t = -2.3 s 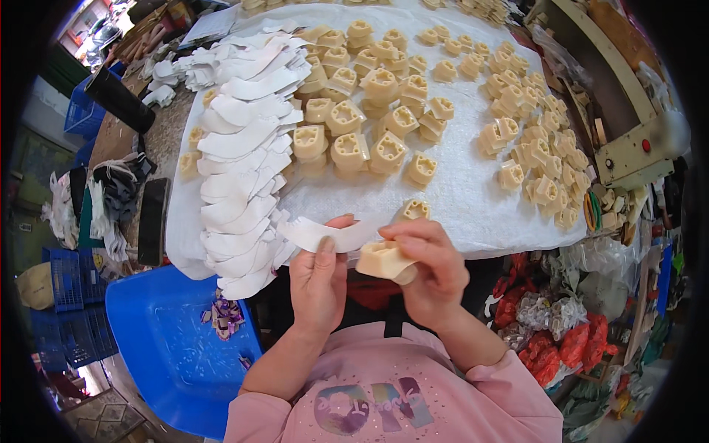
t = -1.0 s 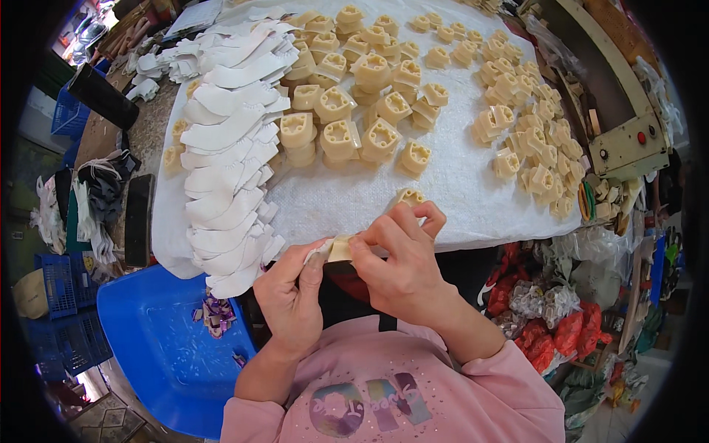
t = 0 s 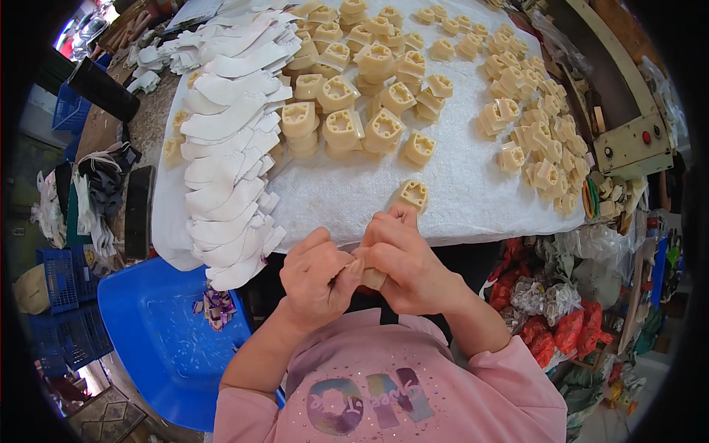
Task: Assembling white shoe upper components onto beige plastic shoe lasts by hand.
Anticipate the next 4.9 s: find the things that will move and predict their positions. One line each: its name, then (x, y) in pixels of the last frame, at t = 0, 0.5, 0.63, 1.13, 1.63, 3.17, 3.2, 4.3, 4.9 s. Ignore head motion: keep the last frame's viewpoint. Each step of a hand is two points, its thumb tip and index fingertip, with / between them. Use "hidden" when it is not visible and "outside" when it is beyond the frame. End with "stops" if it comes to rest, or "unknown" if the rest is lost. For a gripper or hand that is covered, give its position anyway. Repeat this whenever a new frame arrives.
beige plastic heel block: (357, 259) (322, 233) (323, 239) (369, 259) (368, 260) (365, 253) (364, 253) (370, 300) (346, 271)
white and purple wrap strip: (350, 248) (334, 215) (339, 212) (374, 247) (373, 246) (337, 249) (339, 252) hidden (335, 264)
left hand: (366, 259)/(352, 260) (318, 248)/(318, 244) (321, 256)/(319, 257) (357, 272)/(360, 272) (353, 264)/(348, 272) (358, 263)/(352, 259) (357, 265)/(352, 263) (359, 306)/(364, 239) (356, 277)/(337, 224)
right hand: (366, 273)/(361, 263) (350, 272)/(353, 250) (365, 271)/(367, 245) (402, 253)/(379, 246) (387, 253)/(369, 226) (375, 260)/(363, 235) (373, 260)/(357, 233) (363, 286)/(355, 282) (361, 279)/(338, 249)

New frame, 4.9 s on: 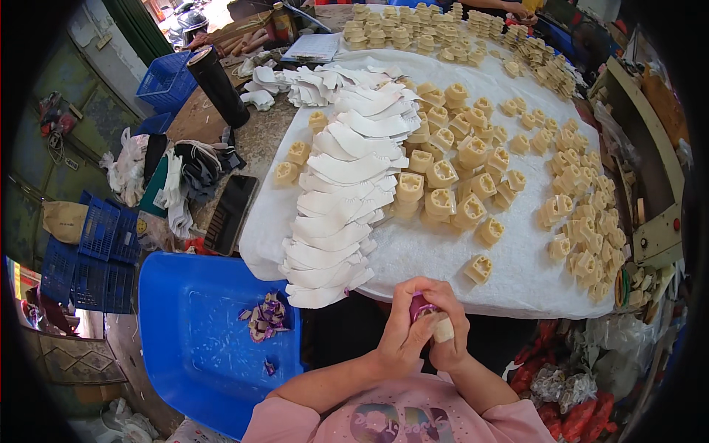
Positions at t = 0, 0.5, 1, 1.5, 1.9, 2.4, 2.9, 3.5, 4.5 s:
beige plastic heel block: (425, 312) (429, 301) (424, 313) (421, 304) (415, 301) (269, 297) hidden hidden hidden
white and purple wrap strip: (419, 306) (435, 307) (422, 325) (427, 301) (420, 298) (270, 300) hidden hidden hidden
left hand: (434, 318)/(426, 276) (441, 326)/(420, 270) (417, 322)/(434, 292) (435, 310)/(415, 292) (429, 303)/(411, 287) (283, 297)/(260, 286) (268, 287)/(252, 270) (322, 266)/(323, 246) (453, 288)/(462, 286)
right hand: (435, 321)/(425, 294) (434, 305)/(434, 290) (436, 299)/(433, 302) (438, 297)/(423, 286) (430, 292)/(421, 277) (387, 255)/(381, 236) (326, 225)/(317, 216) (350, 224)/(335, 214) (481, 287)/(480, 269)

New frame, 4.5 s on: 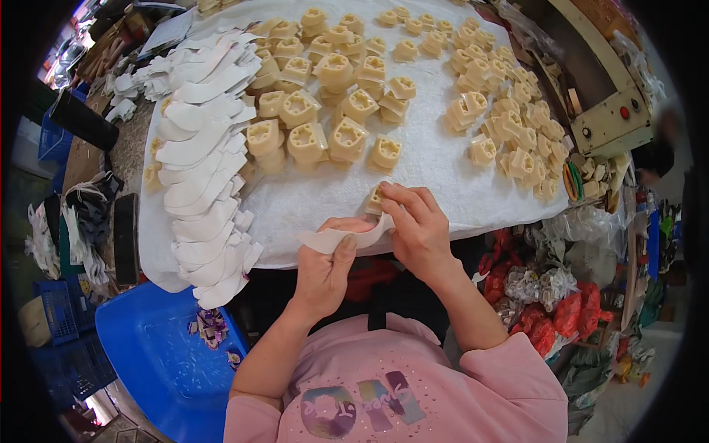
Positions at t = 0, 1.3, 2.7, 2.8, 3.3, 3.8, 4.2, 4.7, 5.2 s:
beige plastic heel block: (378, 199) (326, 272) (333, 261) (335, 265) (306, 251) (332, 278) (338, 264) (341, 280) (333, 261)
white and purple wrap strip: (347, 237) (281, 261) (327, 263) (328, 265) (300, 271) (343, 257) (325, 276) (331, 280) (315, 256)
left hand: (352, 236)/(367, 227) (286, 265)/(317, 235) (326, 267)/(322, 257) (335, 267)/(326, 264) (303, 266)/(302, 265) (329, 289)/(324, 290) (336, 283)/(334, 282) (329, 282)/(324, 291) (324, 261)/(315, 252)
right hand: (396, 220)/(386, 201) (335, 266)/(335, 259) (346, 272)/(334, 260) (349, 275)/(336, 264) (331, 280)/(325, 260) (372, 251)/(354, 249) (360, 262)/(339, 253) (343, 278)/(332, 249) (343, 251)/(331, 238)

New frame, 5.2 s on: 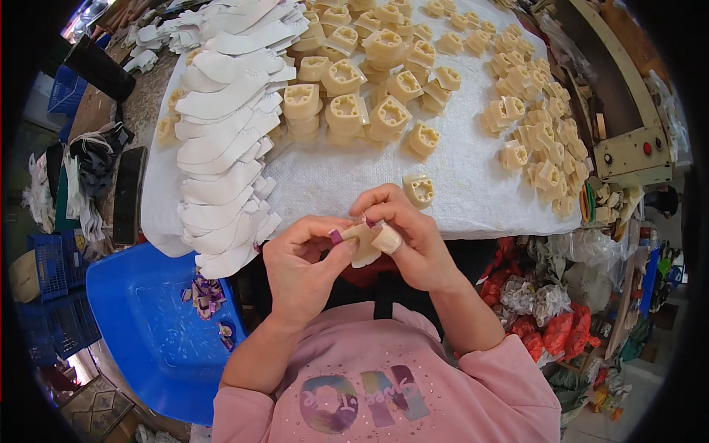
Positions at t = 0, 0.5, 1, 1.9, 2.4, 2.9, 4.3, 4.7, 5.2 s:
beige plastic heel block: (361, 243) (371, 244) (381, 231) (358, 265) (349, 240) (347, 237) (350, 238) (232, 262) hidden
white and purple wrap strip: (341, 235) (353, 242) (364, 238) (351, 250) (342, 225) (352, 232) (355, 230) (240, 257) hidden
left hand: (349, 242)/(341, 231) (371, 244)/(361, 233) (369, 278)/(372, 236) (349, 258)/(341, 205) (337, 235)/(333, 187) (372, 261)/(327, 189) (361, 228)/(341, 222) (253, 258)/(217, 247) (192, 286)/(175, 280)
right hand: (371, 234)/(362, 218) (369, 236)/(378, 229) (379, 251)/(390, 189) (351, 260)/(335, 247) (364, 248)/(347, 208) (350, 244)/(354, 223) (369, 221)/(349, 208) (313, 203)/(305, 180) (285, 126)/(267, 108)

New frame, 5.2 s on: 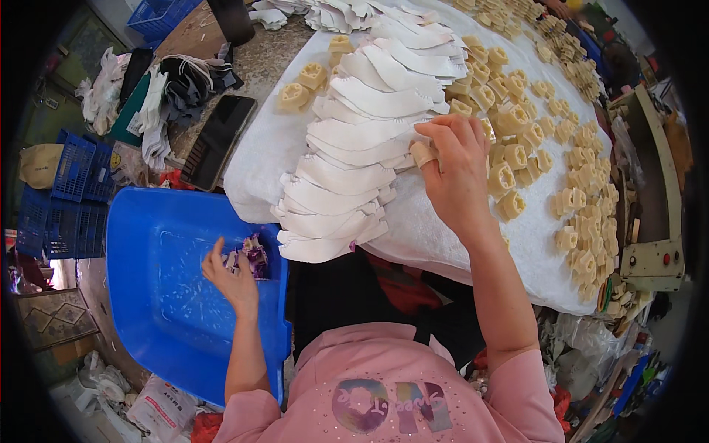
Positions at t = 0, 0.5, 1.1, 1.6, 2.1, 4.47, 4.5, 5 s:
beige plastic heel block: (504, 240) (504, 240) (504, 240) (504, 240) (504, 240) (466, 264) (467, 264) (461, 252)
white and purple wrap strip: hidden hidden hidden (328, 138) (532, 127) (426, 248) (429, 248) (440, 252)
left hand: (240, 255)/(224, 242) (339, 192)/(348, 167) (342, 187)/(347, 165) (316, 147)/(314, 126) (315, 149)/(314, 130) (438, 264)/(449, 241) (440, 264)/(451, 238) (431, 258)/(441, 244)
right hand: (425, 151)/(419, 130) (352, 133)/(350, 128) (348, 151)/(337, 143) (358, 144)/(345, 146) (547, 138)/(561, 127) (462, 260)/(490, 260) (463, 258)/(491, 259) (460, 273)/(466, 261)

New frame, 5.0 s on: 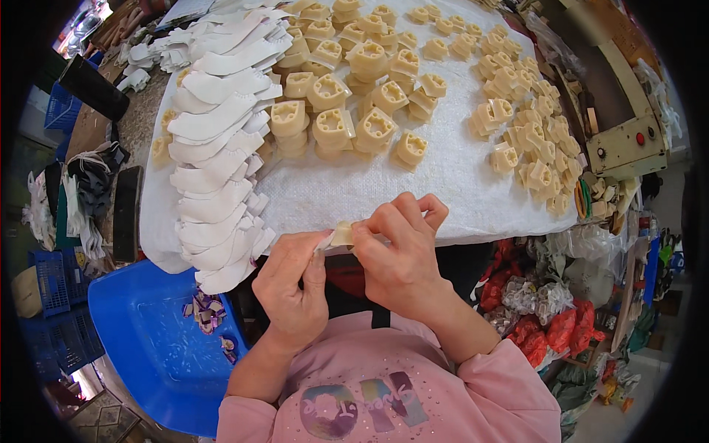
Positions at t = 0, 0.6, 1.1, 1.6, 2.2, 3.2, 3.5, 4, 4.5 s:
beige plastic heel block: (343, 234) (354, 253) (348, 256) (336, 267) (354, 251) (349, 249) (355, 252) (358, 251) (346, 265)
white and purple wrap strip: (325, 241) (341, 245) (333, 250) (359, 241) (337, 265) (332, 251) (336, 250) (345, 253) (336, 248)
left hand: (317, 251)/(321, 233) (345, 254)/(339, 245) (343, 264)/(341, 264) (335, 276)/(330, 279) (347, 267)/(349, 262) (344, 252)/(336, 242) (349, 252)/(344, 240) (354, 271)/(350, 266) (335, 257)/(334, 210)
right hand: (365, 251)/(357, 240) (358, 261)/(356, 252) (356, 269)/(351, 253) (379, 248)/(366, 232) (376, 254)/(357, 245) (353, 252)/(347, 240) (355, 248)/(359, 237) (367, 260)/(350, 211) (352, 265)/(353, 231)

